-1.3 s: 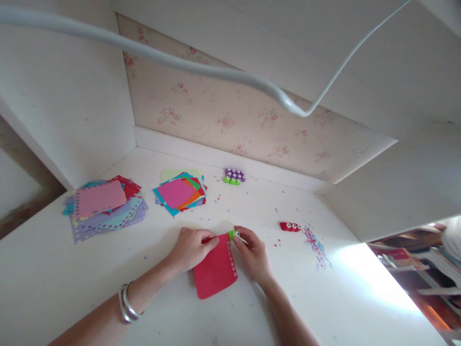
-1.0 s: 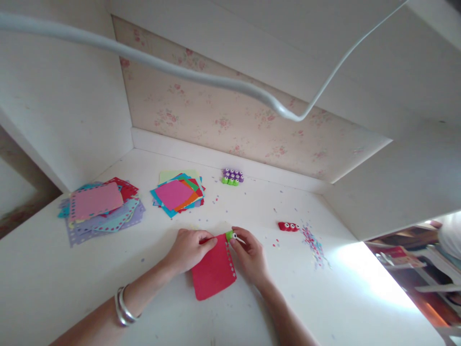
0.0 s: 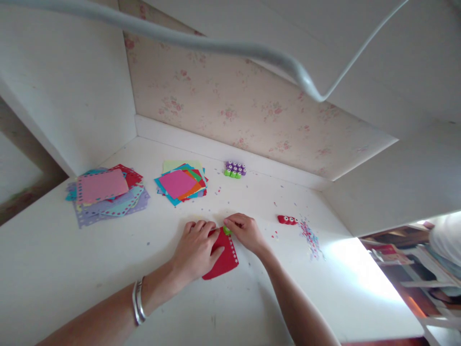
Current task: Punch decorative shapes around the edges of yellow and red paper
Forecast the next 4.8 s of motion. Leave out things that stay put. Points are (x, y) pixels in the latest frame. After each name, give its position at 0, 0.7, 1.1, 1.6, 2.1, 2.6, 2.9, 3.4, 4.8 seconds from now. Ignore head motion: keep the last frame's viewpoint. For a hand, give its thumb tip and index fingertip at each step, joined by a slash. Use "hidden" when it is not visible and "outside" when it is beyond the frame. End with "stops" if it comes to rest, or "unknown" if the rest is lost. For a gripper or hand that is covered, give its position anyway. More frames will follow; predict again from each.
small green craft punch: (227, 230) (227, 230) (226, 231) (226, 230) (227, 232) (232, 233) (247, 231) (259, 229) hidden
right hand: (228, 221)/(225, 227) (228, 220)/(226, 230) (228, 222)/(226, 231) (227, 222)/(224, 231) (226, 224)/(219, 224) (232, 223)/(226, 226) (248, 222)/(243, 224) (264, 232)/(256, 229) (260, 188)/(254, 181)

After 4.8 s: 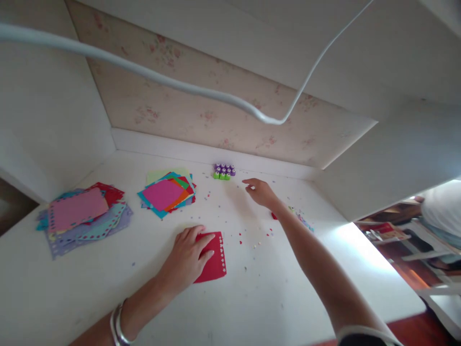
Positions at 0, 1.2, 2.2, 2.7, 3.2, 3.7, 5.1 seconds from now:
red paper square: (211, 259) (207, 269) (206, 274) (210, 270) (210, 268) (210, 267) (211, 272)
small green craft punch: (228, 177) (222, 229) (216, 238) stops
left hand: (208, 249)/(214, 236) (209, 238)/(213, 245) (210, 240)/(213, 239) (208, 273)/(209, 253) stops
right hand: (249, 187)/(243, 181) (225, 232)/(223, 224) (219, 240)/(216, 234) (216, 233)/(213, 238) stops

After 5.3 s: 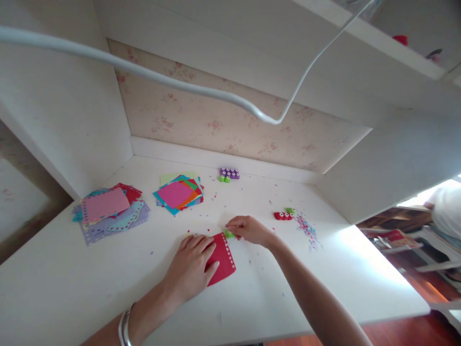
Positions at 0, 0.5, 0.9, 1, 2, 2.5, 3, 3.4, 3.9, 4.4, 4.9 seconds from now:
red paper square: (220, 259) (221, 256) (220, 256) (220, 256) (221, 255) (220, 256) (218, 251) (217, 248) (212, 249) (207, 249) (214, 244)
small green craft punch: (228, 234) (240, 233) (262, 216) (267, 214) (285, 209) stops
small green craft punch: (228, 180) (228, 180) (228, 180) (228, 180) (228, 180) (228, 180) (228, 180) (228, 180) (228, 182) (233, 225) (233, 234)
left hand: (216, 261)/(219, 247) (215, 258)/(220, 248) (214, 259)/(221, 248) (214, 259)/(220, 248) (216, 258)/(221, 247) (215, 258)/(220, 249) (214, 254)/(219, 249) (209, 253)/(219, 248) (207, 252)/(204, 232) (202, 240)/(205, 240) (213, 233)/(209, 223)
right hand: (230, 229)/(226, 231) (241, 229)/(240, 231) (268, 218)/(264, 214) (273, 215)/(269, 211) (290, 207)/(284, 206) (296, 215)/(293, 221) (284, 213)/(283, 220) (236, 188)/(232, 179) (229, 185)/(228, 182) (235, 222)/(233, 220) (235, 232)/(234, 232)

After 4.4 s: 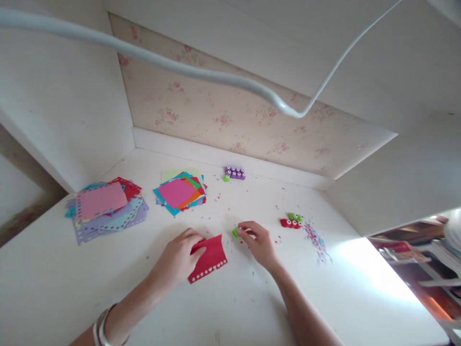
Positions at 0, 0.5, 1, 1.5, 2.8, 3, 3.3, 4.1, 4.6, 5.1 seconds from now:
red paper square: (207, 258) (216, 253) (215, 253) (215, 255) (218, 255) stops
small green craft punch: (237, 232) (239, 243) (238, 243) (237, 243) (230, 258) (229, 259) (230, 261) (231, 265) (247, 257) (256, 248)
left hand: (203, 247)/(206, 246) (215, 241)/(211, 227) (214, 241)/(211, 228) (213, 242)/(211, 228) (218, 266)/(222, 249) stops
right hand: (240, 229)/(238, 226) (239, 240)/(238, 240) (237, 244)/(236, 242) (238, 244)/(237, 242) (234, 251)/(232, 259) (234, 252)/(232, 260) (234, 253)/(232, 262) (231, 257)/(225, 263) (248, 246)/(244, 250) (259, 246)/(254, 248)

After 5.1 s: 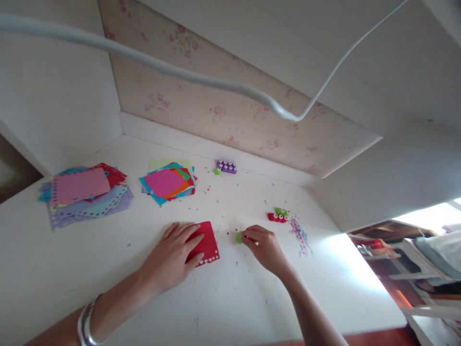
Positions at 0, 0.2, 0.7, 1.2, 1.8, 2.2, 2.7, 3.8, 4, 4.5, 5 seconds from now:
red paper square: (204, 245) (204, 244) (205, 244) (205, 244) (199, 245) (192, 249) stops
small green craft punch: (240, 237) (255, 226) (282, 204) (275, 209) stops
small green craft punch: (217, 171) (217, 171) (217, 171) (217, 171) (217, 171) (220, 179) (222, 227) (218, 234) stops
left hand: (200, 252)/(205, 237) (201, 252)/(206, 236) (201, 252)/(206, 236) (202, 252)/(206, 236) (194, 239)/(193, 220) (187, 237)/(188, 233) (193, 231)/(196, 228) stops
right hand: (244, 237)/(239, 239) (261, 227)/(257, 226) (287, 204)/(284, 203) (280, 208)/(276, 209) (223, 181)/(220, 172) (220, 181)/(218, 178) (224, 230)/(223, 222) (220, 239)/(217, 230) stops

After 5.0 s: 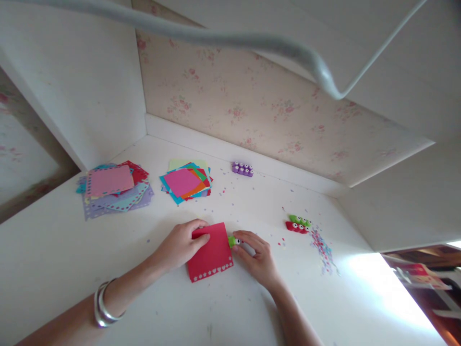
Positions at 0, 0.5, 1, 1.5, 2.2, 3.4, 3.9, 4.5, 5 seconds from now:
small green craft punch: (233, 241) (233, 244) (228, 251) (226, 254) (226, 257) (236, 255) (250, 253) (295, 213) (288, 216)
left hand: (208, 234)/(212, 230) (208, 233)/(211, 230) (209, 236)/(213, 227) (215, 261)/(219, 245) (215, 260)/(219, 245) (215, 261)/(220, 247) (213, 257)/(219, 245) stops
right hand: (236, 247)/(233, 237) (235, 250)/(231, 242) (231, 251)/(226, 244) (229, 247)/(226, 256) (228, 249)/(226, 259) (238, 248)/(233, 255) (255, 251)/(249, 255) (301, 212)/(296, 210) (292, 207)/(284, 205)

